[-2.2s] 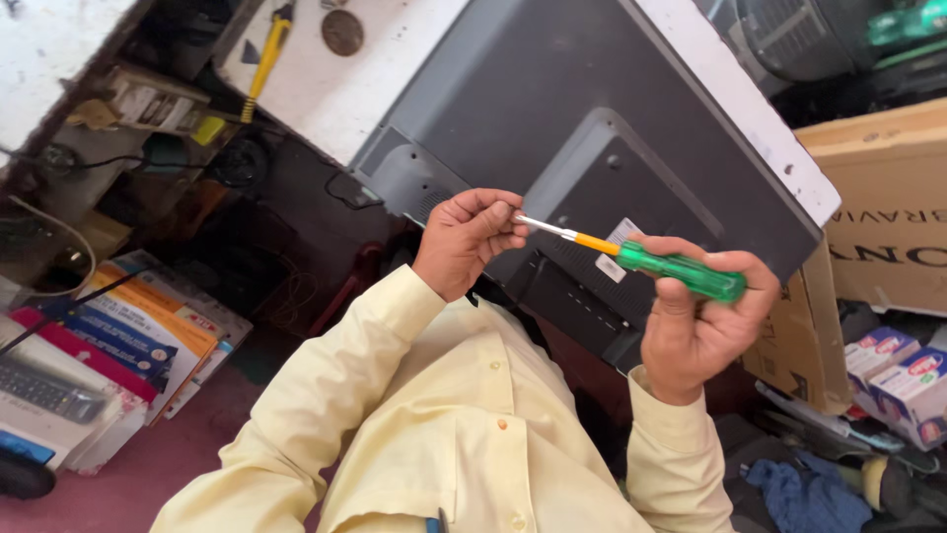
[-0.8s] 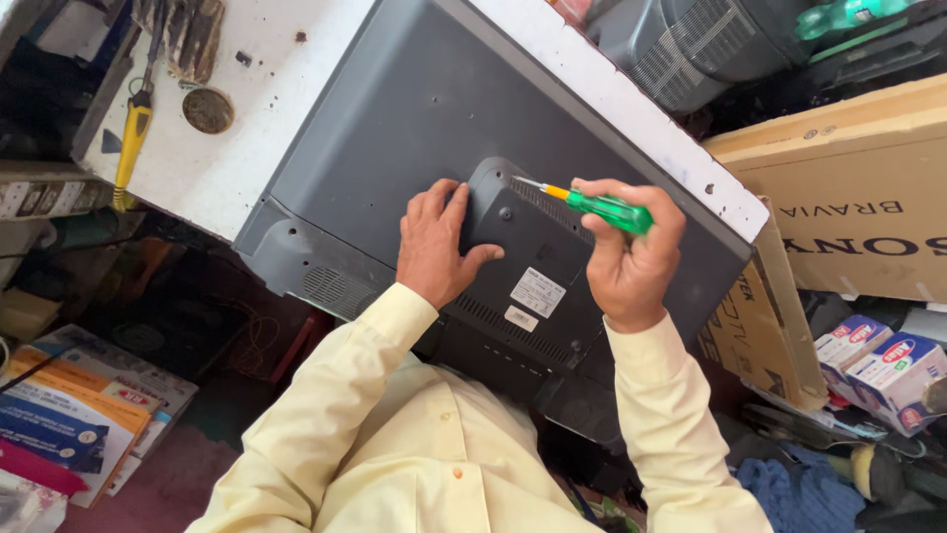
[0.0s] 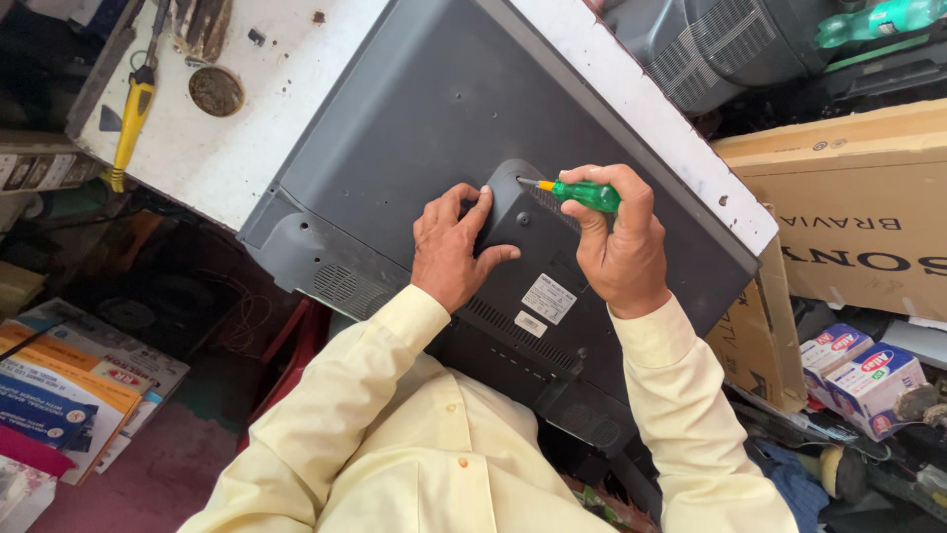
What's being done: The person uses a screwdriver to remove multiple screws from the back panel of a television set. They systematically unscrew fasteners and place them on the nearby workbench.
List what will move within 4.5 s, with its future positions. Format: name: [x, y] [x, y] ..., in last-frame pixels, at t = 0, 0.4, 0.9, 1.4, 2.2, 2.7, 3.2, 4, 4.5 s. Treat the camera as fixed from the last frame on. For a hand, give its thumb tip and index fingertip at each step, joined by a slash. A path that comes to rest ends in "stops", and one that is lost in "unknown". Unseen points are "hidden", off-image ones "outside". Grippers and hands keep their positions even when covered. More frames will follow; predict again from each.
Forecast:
green-handled screwdriver: [570, 191] [566, 188] [561, 189] [551, 196] [576, 199] [567, 196] [560, 186] [564, 188] [564, 173]
right hand: [570, 195]/[598, 173] [565, 193]/[597, 170] [556, 198]/[599, 154] [566, 199]/[584, 173] [585, 196]/[625, 213] [580, 164]/[617, 204] [578, 183]/[601, 200] [594, 180]/[615, 195] [582, 169]/[609, 178]

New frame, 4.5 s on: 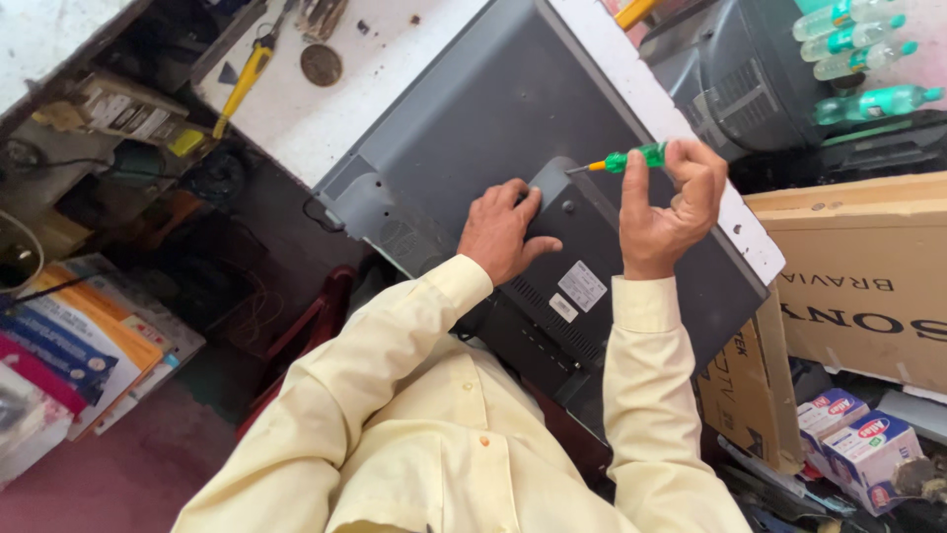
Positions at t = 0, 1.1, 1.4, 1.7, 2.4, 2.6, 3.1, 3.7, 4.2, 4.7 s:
green-handled screwdriver: [616, 163] [661, 204] [637, 202] [626, 196] [667, 235] [692, 301] [769, 373] [806, 420] [802, 385] [780, 368]
left hand: [556, 246]/[537, 191] outside outside outside [490, 235]/[501, 238] [548, 248]/[560, 255] [635, 302]/[645, 307] [670, 339]/[675, 344] [661, 364]/[682, 307] [653, 365]/[675, 302]
right hand: [632, 161]/[655, 170] [686, 205]/[684, 210] [675, 219]/[682, 219] [665, 203]/[683, 204] [675, 237]/[761, 242] [706, 311]/[790, 326] [761, 372]/[855, 398] [802, 424]/[878, 448] [793, 386]/[859, 404] [767, 366]/[825, 375]

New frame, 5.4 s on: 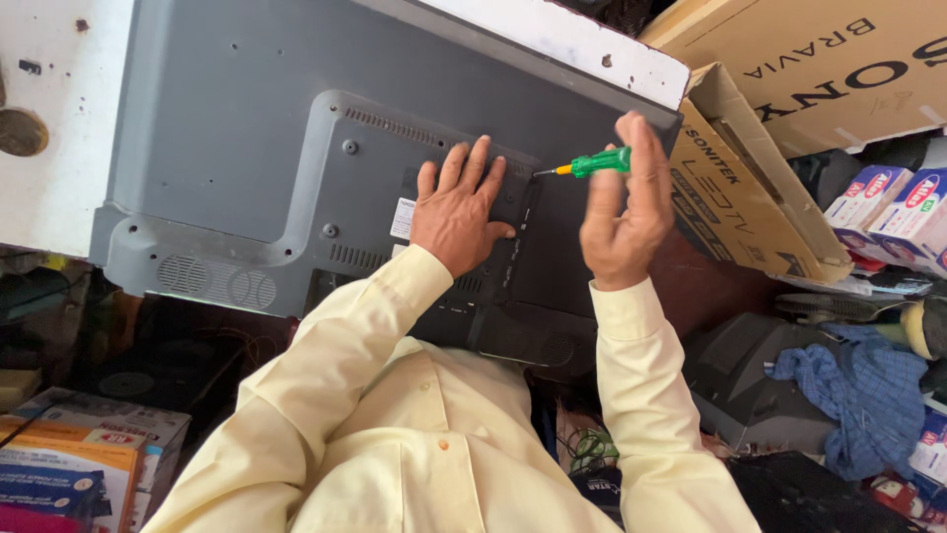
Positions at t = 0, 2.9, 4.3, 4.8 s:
green-handled screwdriver: [583, 166] [642, 234] [647, 239] [650, 241]
right hand: [597, 166]/[633, 132] [670, 229]/[694, 238] [657, 234]/[692, 254] [671, 228]/[700, 248]

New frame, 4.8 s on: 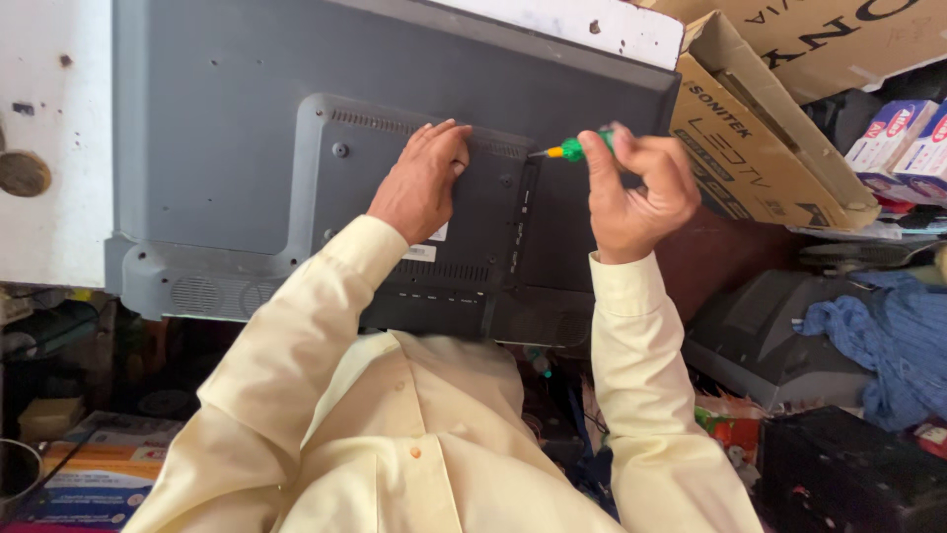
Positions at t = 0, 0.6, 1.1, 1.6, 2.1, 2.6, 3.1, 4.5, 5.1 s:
green-handled screwdriver: [573, 148] [595, 135] [550, 188] [521, 205] [505, 167] [480, 150] [450, 130] [451, 128] [450, 152]
left hand: [446, 168]/[455, 159] [439, 188]/[441, 181] [451, 187]/[458, 180] [444, 191]/[450, 187] [420, 206]/[418, 177] [356, 223]/[355, 206] [253, 234]/[246, 217] outside [154, 319]/[150, 316]
right hand: [590, 132]/[618, 146] [580, 134]/[652, 100] [559, 187]/[647, 177] [519, 206]/[600, 177] [505, 174]/[561, 150] [478, 155]/[507, 130] [496, 121]/[499, 88] [479, 118]/[495, 112] [458, 123]/[494, 144]

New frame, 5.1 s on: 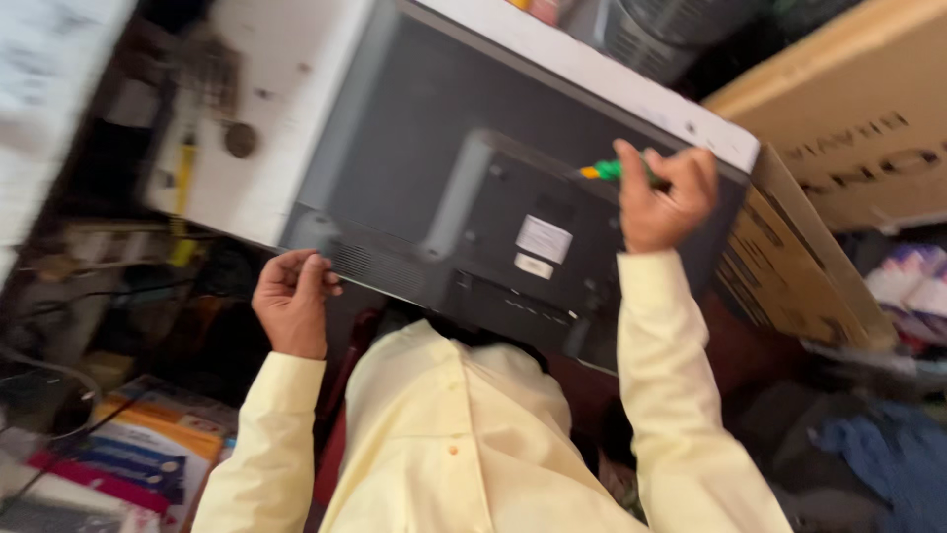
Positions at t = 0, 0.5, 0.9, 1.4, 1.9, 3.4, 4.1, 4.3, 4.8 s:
green-handled screwdriver: [607, 170] [647, 176] [664, 165] [666, 148] [678, 150] [438, 359] [373, 339] [373, 340] [366, 335]
left hand: [315, 259]/[313, 256] [455, 325]/[455, 318] [492, 335]/[491, 328] [526, 329]/[526, 323] [556, 301]/[561, 296] [419, 340]/[407, 317] [390, 347]/[379, 330] [391, 345]/[380, 328] [230, 294]/[220, 288]
right hand: [620, 149]/[648, 169] [650, 155]/[679, 164] [657, 140]/[697, 155] [681, 125]/[700, 132] [695, 149]/[742, 129] [444, 356]/[453, 347] [380, 337]/[371, 334] [371, 338]/[360, 325] [373, 337]/[379, 332]

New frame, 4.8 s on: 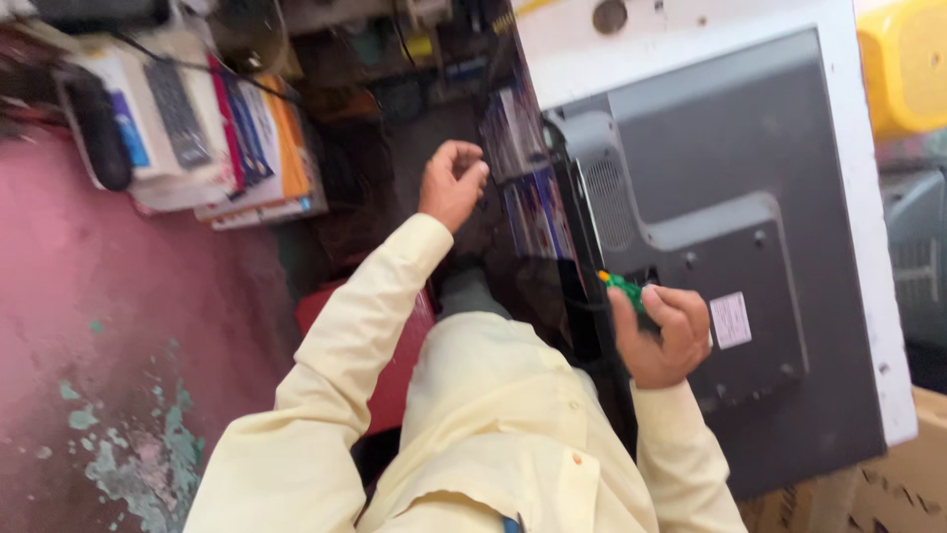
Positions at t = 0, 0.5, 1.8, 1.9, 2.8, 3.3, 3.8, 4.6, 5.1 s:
green-handled screwdriver: [621, 287] [602, 282] [583, 265] [591, 272] [585, 227] [593, 215] [592, 212] [559, 191] [550, 182]
left hand: [483, 166]/[480, 156] outside outside outside [385, 10]/[380, 9] [511, 216]/[514, 214] [525, 241]/[531, 238] [502, 200]/[507, 196] [493, 196]/[497, 191]
right hand: [620, 294]/[644, 295] [599, 290]/[619, 296] [580, 278]/[595, 286] [577, 276]/[592, 287] [576, 231]/[604, 235] [598, 224]/[616, 228] [596, 212]/[614, 222] [569, 197]/[618, 177] [561, 182]/[615, 163]

